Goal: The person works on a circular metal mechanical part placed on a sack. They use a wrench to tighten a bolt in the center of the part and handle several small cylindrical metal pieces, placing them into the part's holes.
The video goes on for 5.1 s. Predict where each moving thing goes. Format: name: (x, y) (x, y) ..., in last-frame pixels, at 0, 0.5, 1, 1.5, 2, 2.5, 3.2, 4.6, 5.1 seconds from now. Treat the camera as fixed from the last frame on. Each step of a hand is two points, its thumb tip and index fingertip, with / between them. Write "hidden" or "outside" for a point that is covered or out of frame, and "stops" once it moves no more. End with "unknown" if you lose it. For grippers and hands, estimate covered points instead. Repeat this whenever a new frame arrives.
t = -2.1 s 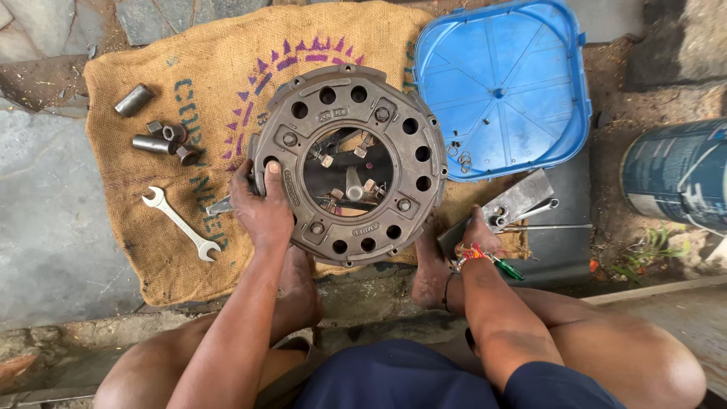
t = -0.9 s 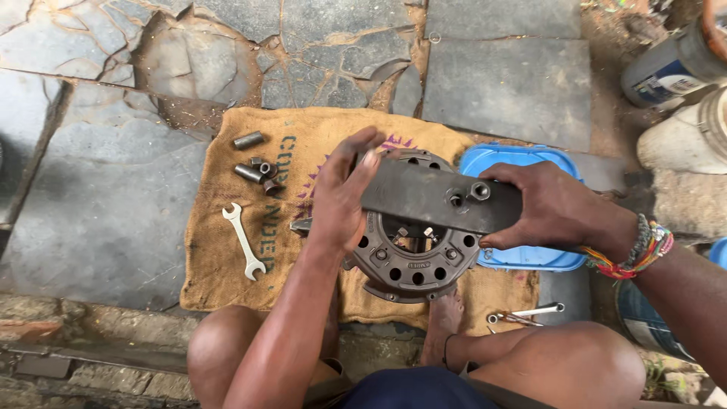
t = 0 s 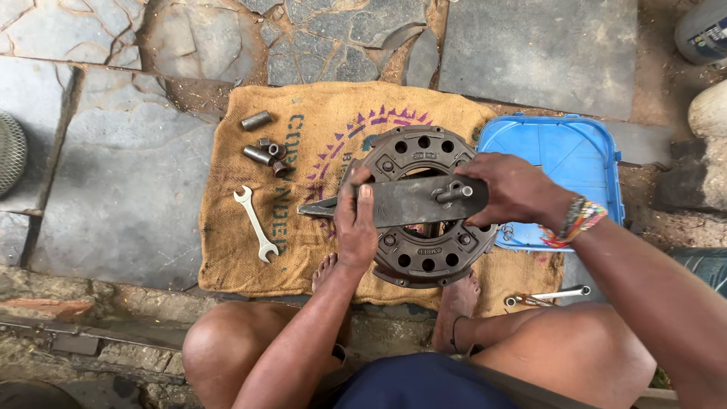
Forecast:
flat steel bar with hole: (418, 201) (420, 203) (434, 198) (434, 207) (434, 211) (435, 206) (432, 210) (430, 217) (430, 216)
steel hex nut: (456, 189) (502, 173) (541, 160) hidden hidden hidden hidden hidden hidden
left hand: (365, 187)/(368, 172) (380, 203)/(365, 177) (351, 183)/(342, 169) (344, 174)/(352, 173) (353, 164)/(358, 164) (353, 166)/(358, 162) (353, 170)/(359, 163) (354, 159)/(351, 166) (361, 156)/(347, 167)
right hand: (473, 226)/(457, 174) (462, 210)/(457, 167) (521, 170)/(531, 159) (492, 262)/(499, 248) (483, 245)/(489, 244) (527, 181)/(519, 183) (525, 199)/(516, 200) (510, 209)/(497, 210) (507, 208)/(493, 208)

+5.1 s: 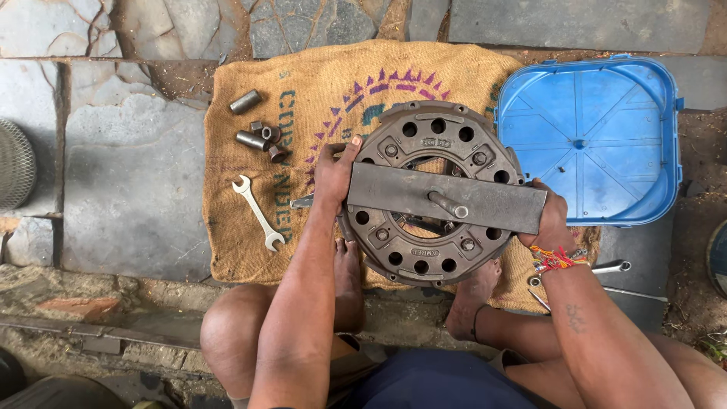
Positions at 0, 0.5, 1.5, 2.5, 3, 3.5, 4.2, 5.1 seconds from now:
round metal clutch pressure plate: (429, 193) (425, 193) (428, 189) (412, 167) stops
flat steel bar with hole: (445, 198) (441, 198) (444, 192) (426, 168) stops
cylindrical steel sleeve: (244, 102) (244, 102) (244, 102) (244, 102) (244, 102) (244, 102) (245, 115) (379, 79)
cylindrical steel sleeve: (251, 140) (251, 140) (251, 140) (251, 140) (253, 137) (255, 134) hidden (330, 122)
left hand: (357, 140)/(345, 149) (355, 139)/(342, 149) (348, 144)/(344, 146) (208, 136)/(211, 138) (269, 140)/(245, 135) (272, 142)/(252, 142) (250, 128)/(240, 124) (385, 143)/(354, 71)
right hand: (539, 181)/(522, 180) (536, 180)/(521, 182) (542, 171)/(530, 176) (586, 134)/(589, 131) (585, 155)/(584, 157) unknown

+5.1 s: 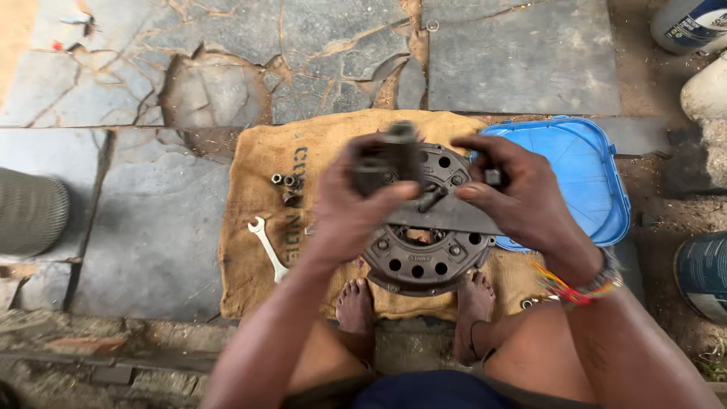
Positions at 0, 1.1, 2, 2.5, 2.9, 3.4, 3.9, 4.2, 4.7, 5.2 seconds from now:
steel hex nut: (492, 177) hidden hidden (477, 208) (480, 190) (450, 205) (454, 202) (453, 200) (455, 195) (442, 174)
cylindrical steel sleeve: (369, 176) (437, 198) (443, 208) (440, 210) (444, 210) (440, 207) (441, 206) (442, 204) (448, 201) (434, 188)
left hand: (405, 191)/(383, 148) (464, 219)/(457, 186) (451, 231)/(456, 196) (436, 229)/(446, 202) (438, 231)/(442, 203) (440, 229)/(442, 198) (440, 229)/(443, 200) (438, 232)/(441, 197) (448, 229)/(430, 180) (440, 204)/(425, 154)
right hand: (462, 190)/(462, 154) (451, 229)/(453, 218) (450, 233)/(454, 216) (472, 222)/(464, 207) (478, 204)/(468, 181) (462, 212)/(446, 189) (450, 219)/(446, 191) (439, 225)/(449, 187) (493, 182)/(496, 180) (457, 189)/(449, 158)

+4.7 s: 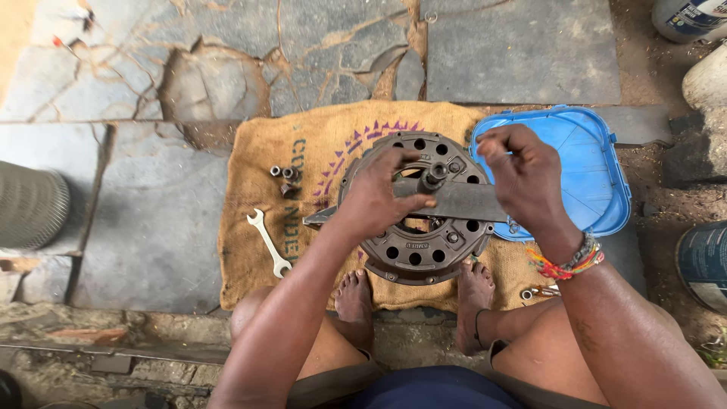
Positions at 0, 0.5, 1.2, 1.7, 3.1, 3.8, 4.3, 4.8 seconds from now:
steel hex nut: (438, 172) (426, 152) (435, 117) (429, 139) (435, 138) (448, 136) (455, 133) (443, 141)
cylindrical steel sleeve: (432, 178) (417, 164) (426, 137) (418, 153) (418, 150) (423, 149) (432, 145) (435, 142)
left hand: (432, 206)/(414, 158) (423, 180)/(407, 130) (411, 184)/(400, 143) (409, 191)/(404, 149) (414, 178)/(408, 149) (417, 177)/(411, 146) (425, 175)/(419, 144) (430, 170)/(423, 137)
right hand: (474, 156)/(477, 154) (440, 166)/(432, 136) (434, 134)/(433, 110) (422, 155)/(415, 132) (433, 153)/(426, 133) (447, 154)/(436, 129) (438, 153)/(428, 123) unknown

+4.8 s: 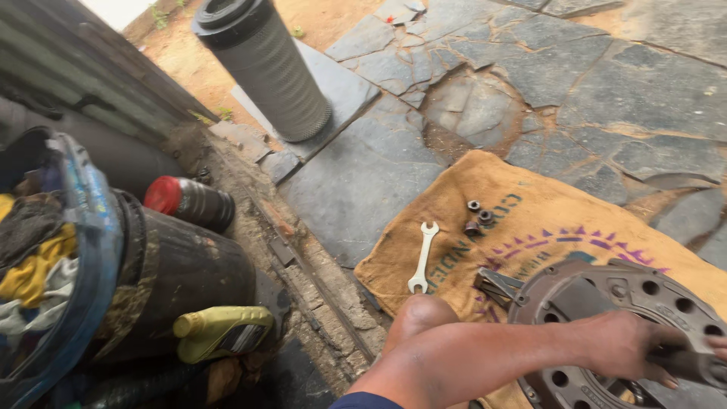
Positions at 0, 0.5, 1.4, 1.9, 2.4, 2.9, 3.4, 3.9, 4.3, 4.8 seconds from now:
steel hex nut: (712, 376) (696, 377) (709, 385) (709, 388) (711, 387) (708, 381) (721, 396) outside (720, 393) (722, 397)
cylindrical steel sleeve: (699, 367) (666, 368) (678, 375) (676, 378) (675, 379) (672, 373) (672, 382) stops
left hand: (669, 388)/(681, 348) (645, 390)/(653, 355) (655, 398)/(663, 362) (654, 400)/(666, 366) (654, 399)/(662, 365) (647, 390)/(660, 361) (652, 394)/(673, 367) (659, 398)/(676, 373) (655, 398)/(674, 374) (648, 402)/(672, 377)

